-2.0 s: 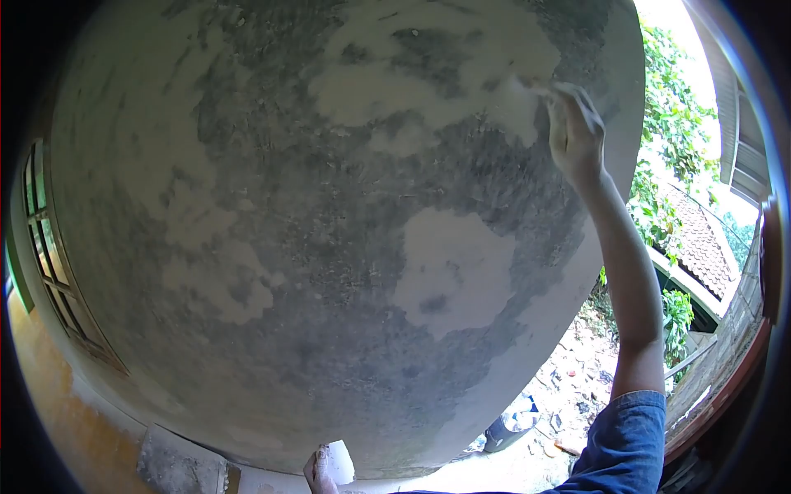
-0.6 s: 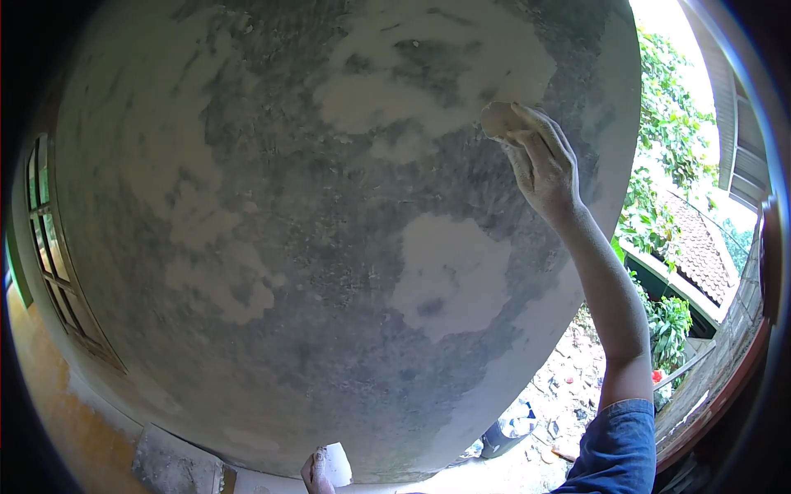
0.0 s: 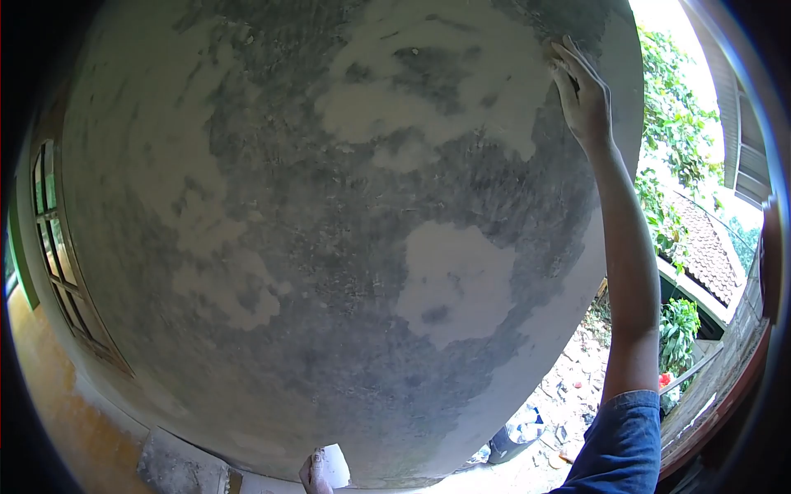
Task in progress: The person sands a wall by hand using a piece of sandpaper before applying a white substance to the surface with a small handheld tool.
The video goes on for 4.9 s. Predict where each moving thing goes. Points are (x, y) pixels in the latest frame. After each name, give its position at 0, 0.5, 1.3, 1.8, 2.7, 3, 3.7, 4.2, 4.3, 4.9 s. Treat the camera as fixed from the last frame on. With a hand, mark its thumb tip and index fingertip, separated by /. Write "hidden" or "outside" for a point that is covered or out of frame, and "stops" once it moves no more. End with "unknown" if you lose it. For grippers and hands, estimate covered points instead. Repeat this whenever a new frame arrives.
worn folded sandpaper piece: (557, 59) (527, 56) (473, 77) (507, 37) (543, 59) (517, 52) (547, 53) (509, 45) (515, 52) (528, 61)
white sandpaper sheet: (334, 466) (339, 464) (330, 457) (322, 460) (270, 435) (272, 435) (261, 435) (262, 435) (263, 435) (256, 440)
left hand: (311, 455)/(319, 452) (322, 451)/(329, 449) (315, 452)/(323, 447) (311, 455)/(318, 450) (258, 422)/(271, 421) (259, 425)/(272, 425) (246, 421)/(258, 422) (247, 418)/(256, 418) (250, 419)/(260, 420) (240, 422)/(250, 425)
right hand: (553, 68)/(546, 51) (528, 72)/(522, 54) (479, 97)/(467, 81) (507, 49)/(504, 36) (543, 61)/(547, 53) (516, 56)/(519, 48) (533, 51)/(545, 50) (501, 48)/(510, 48) (505, 56)/(514, 56) (532, 67)/(533, 51)

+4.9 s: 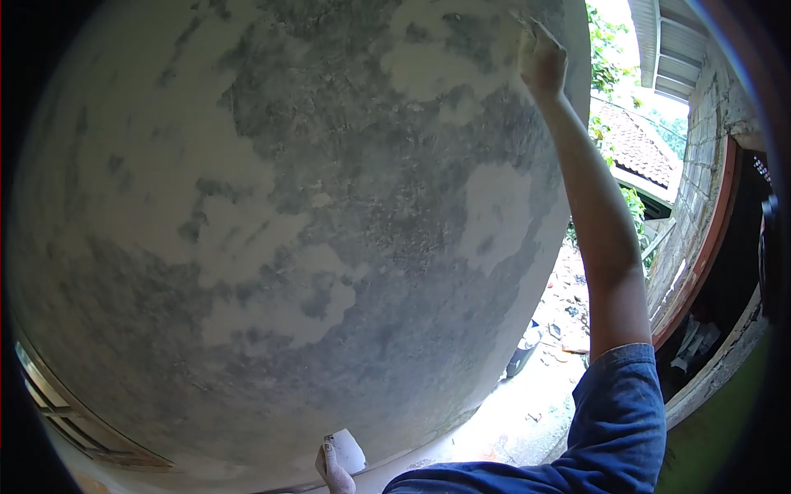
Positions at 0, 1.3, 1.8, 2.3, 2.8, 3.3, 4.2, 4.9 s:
worn folded sandpaper piece: (522, 25) (489, 93) (547, 252) (530, 299) (514, 335) (514, 336) (576, 192) (561, 234)
white sandpaper sheet: (347, 452) (351, 445) (415, 418) (477, 383) (444, 334) (434, 311) (428, 309) (427, 310)
left hand: (323, 445)/(332, 441) (319, 440)/(328, 433) (394, 411)/(400, 408) (464, 378)/(462, 375) (455, 350)/(434, 327) (439, 328)/(437, 301) stops
right hand: (526, 30)/(525, 16) (485, 125)/(478, 97) (552, 241)/(562, 228) (575, 146)/(585, 130) (520, 324)/(522, 325) (519, 326)/(522, 323) (571, 198)/(581, 186) (546, 238)/(562, 223)

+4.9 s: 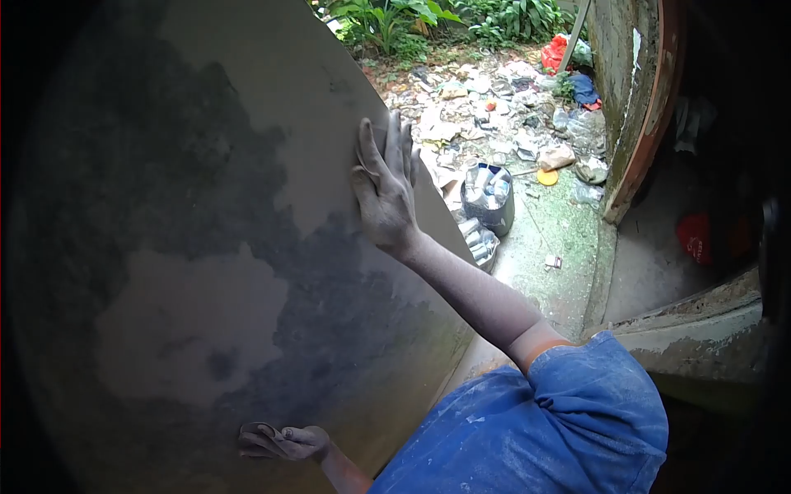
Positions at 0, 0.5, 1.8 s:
left hand: (284, 435)/(254, 424) (287, 433)/(258, 422) (294, 421)/(274, 411)

